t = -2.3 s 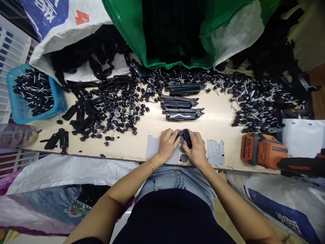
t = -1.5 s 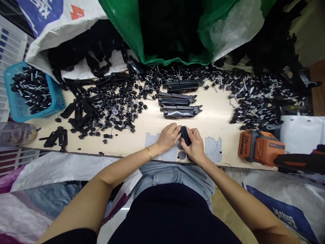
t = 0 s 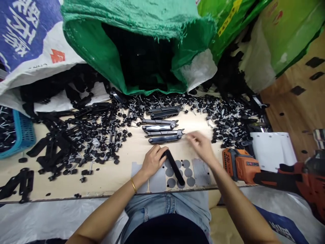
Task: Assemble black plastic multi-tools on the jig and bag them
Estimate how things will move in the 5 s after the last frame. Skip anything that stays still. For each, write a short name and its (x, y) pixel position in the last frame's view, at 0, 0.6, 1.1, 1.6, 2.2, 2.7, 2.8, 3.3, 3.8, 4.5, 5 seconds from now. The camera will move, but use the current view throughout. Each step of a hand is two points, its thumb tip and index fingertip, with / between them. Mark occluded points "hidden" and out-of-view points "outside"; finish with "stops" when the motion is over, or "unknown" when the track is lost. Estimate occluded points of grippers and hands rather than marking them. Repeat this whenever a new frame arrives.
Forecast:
black plastic channel body: (174, 167) (175, 163) (162, 167) (166, 164) (167, 181) (168, 188) (169, 186) (170, 185) (167, 160) (161, 158) (159, 157)
short black ball-end link: (164, 155) (162, 153) (147, 158) (168, 201) (172, 221) (173, 231) (176, 232) (172, 227) (149, 177) (148, 168) (147, 168)
black forked plastic arm: hidden hidden (194, 158) (194, 158) (186, 156) (187, 166) (187, 164) (192, 166) (190, 166) (186, 164) (191, 164)
black-knobbed screw: hidden hidden hidden hidden hidden hidden hidden hidden hidden (127, 130) (140, 153)
left hand: (165, 154)/(168, 149) (164, 152)/(166, 146) (152, 166)/(156, 152) (170, 170)/(168, 166) (168, 188)/(169, 179) (166, 196)/(167, 189) (166, 196)/(168, 189) (167, 196)/(168, 185) (163, 161)/(167, 156) (128, 134)/(131, 132) (143, 154)/(141, 151)
right hand: (188, 134)/(184, 131) (228, 101)/(232, 101) (201, 152)/(201, 151) (186, 156)/(189, 159) (179, 154)/(177, 166) (181, 160)/(178, 172) (180, 160)/(178, 172) (188, 162)/(182, 173) (198, 154)/(201, 162) (192, 144)/(193, 141) (175, 158)/(174, 158)

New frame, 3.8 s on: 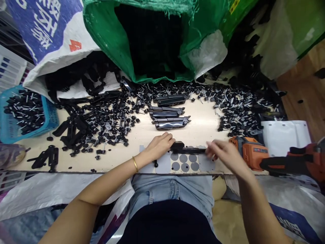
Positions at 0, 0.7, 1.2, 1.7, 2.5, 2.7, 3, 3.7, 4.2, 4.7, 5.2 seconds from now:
black plastic channel body: (173, 146) (167, 142) (166, 141) (167, 142) (168, 141) (168, 142) (172, 144) (171, 201) (178, 176) (166, 136) (163, 135)
short black ball-end link: (155, 160) (154, 152) (154, 152) (153, 151) (154, 152) (155, 153) (154, 155) hidden hidden hidden hidden
black forked plastic arm: (196, 150) (191, 148) (196, 148) (196, 151) (198, 150) (199, 144) (204, 148) (184, 205) (194, 173) (172, 131) (166, 130)
black-knobbed screw: hidden (136, 116) (148, 136) (151, 138) (153, 140) (153, 140) hidden hidden hidden hidden hidden
left hand: (169, 146)/(173, 141) (137, 119)/(139, 119) (151, 136)/(149, 134) (152, 140)/(153, 139) (151, 142)/(155, 140) (150, 143)/(157, 138) (157, 165)/(170, 141) (163, 212)/(173, 188) (188, 210)/(181, 162) (179, 150)/(183, 134) (176, 138)/(173, 119)
right hand: (204, 139)/(206, 148) (198, 128)/(199, 127) (181, 142)/(180, 143) (180, 151)/(179, 140) (188, 150)/(180, 139) (189, 148)/(180, 138) (190, 150)/(183, 136) (182, 216)/(192, 207) (192, 187)/(176, 164) (190, 123)/(195, 112) (188, 103)/(186, 100)

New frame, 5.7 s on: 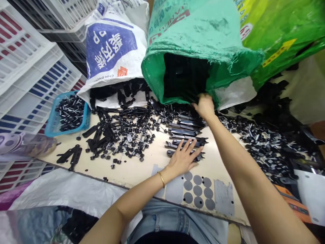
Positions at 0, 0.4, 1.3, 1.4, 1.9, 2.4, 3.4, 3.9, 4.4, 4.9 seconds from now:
black plastic channel body: hidden (204, 180) (189, 178) (191, 183) (194, 189) (194, 188) (193, 190) (191, 192) (191, 191) (192, 197)
short black ball-end link: hidden hidden (180, 174) (182, 176) (187, 180) (187, 181) (186, 184) (184, 184) (184, 184) (178, 181)
left hand: (199, 166)/(202, 148) (145, 116)/(144, 111) (181, 176)/(182, 168) (183, 178)/(184, 170) (186, 183)/(188, 176) (186, 182)/(188, 176) (187, 186)/(189, 178) (188, 183)/(188, 178) (188, 183)/(190, 179) (179, 180)/(184, 173)
right hand: (192, 104)/(197, 98) (208, 187)/(213, 180) (189, 184)/(188, 174) (191, 187)/(189, 177) (192, 193)/(192, 177) (191, 193)/(191, 178) (191, 197)/(190, 178) (191, 199)/(190, 178) (190, 199)/(191, 178) (225, 121)/(223, 116)

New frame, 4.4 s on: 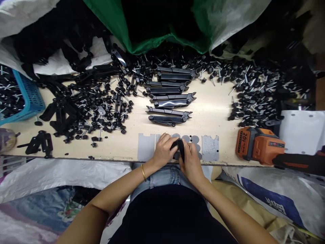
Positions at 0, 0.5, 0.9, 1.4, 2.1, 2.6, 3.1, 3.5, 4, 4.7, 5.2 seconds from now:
black plastic channel body: (181, 150) (182, 154) (182, 153) (181, 153) (174, 149) (176, 151) (173, 160) (177, 162) (179, 165) (170, 142) (172, 143)
short black ball-end link: (174, 144) (168, 144) (167, 142) (167, 143) (172, 165) (178, 187) (179, 196) (179, 198) (178, 200) (163, 173) (154, 159)
black forked plastic arm: hidden hidden (230, 60) (224, 92) (216, 128) (208, 129) (199, 132) (202, 139) (206, 146) (202, 146) (202, 144)
left hand: (177, 144)/(180, 140) (169, 142)/(173, 135) (169, 142)/(173, 135) (167, 142)/(170, 135) (169, 149)/(174, 146) (181, 156)/(180, 157) (176, 163)/(177, 159) (176, 167)/(177, 160) (174, 170)/(176, 163) (170, 147)/(174, 138) (173, 146)/(175, 138)
right hand: (181, 156)/(180, 138) (221, 64)/(219, 58) (231, 74)/(233, 72) unknown

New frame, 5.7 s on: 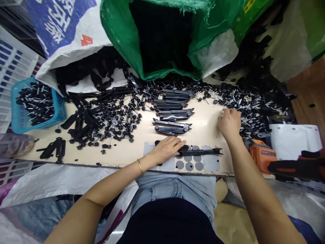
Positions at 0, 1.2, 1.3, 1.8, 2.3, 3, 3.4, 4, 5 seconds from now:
black plastic channel body: (172, 145) (169, 146) (170, 146) (170, 145) (171, 145) (172, 146) (170, 145) (169, 146) (175, 153)
black forked plastic arm: (202, 152) (198, 151) (197, 152) (202, 151) (203, 153) (205, 155) (203, 152) (198, 152) (201, 165)
black-knobbed screw: hidden (146, 126) (148, 127) (152, 138) (155, 140) (157, 140) (155, 140) hidden hidden
left hand: (180, 153)/(185, 144) (140, 124)/(141, 120) (145, 132)/(144, 126) (154, 140)/(154, 137) (157, 142)/(157, 140) (156, 145)/(158, 139) (160, 155)/(155, 139) (162, 155)/(154, 138) (162, 158)/(176, 146)
right hand: (221, 116)/(221, 111) (195, 148)/(188, 146) (196, 149)/(186, 148) (184, 152)/(184, 143) (187, 156)/(185, 145) (188, 155)/(186, 144) (190, 154)/(184, 143) (167, 148)/(155, 139) (189, 162)/(188, 157)

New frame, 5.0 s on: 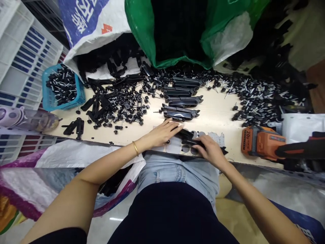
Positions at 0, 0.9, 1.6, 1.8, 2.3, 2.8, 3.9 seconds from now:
black plastic channel body: (183, 134) (179, 171) (208, 161) (181, 130) (178, 123) (179, 115) (179, 115)
black forked plastic arm: (208, 145) (194, 175) (221, 160) (192, 131) (188, 123) (183, 112) (183, 112)
orange cordless drill: (288, 149) (288, 149) (288, 149) (288, 149) (313, 145) (220, 85) (202, 87)
left hand: (171, 140)/(184, 128) (184, 185)/(187, 171) (209, 163)/(211, 145) (191, 138)/(192, 127) (201, 114)/(200, 95) (198, 92)/(196, 90) (196, 95)/(197, 93)
right hand: (196, 144)/(195, 140) (194, 184)/(201, 183) (207, 151)/(197, 147) (268, 165)/(272, 162) (302, 129)/(305, 116) (195, 78)/(201, 78) (182, 85)/(180, 84)

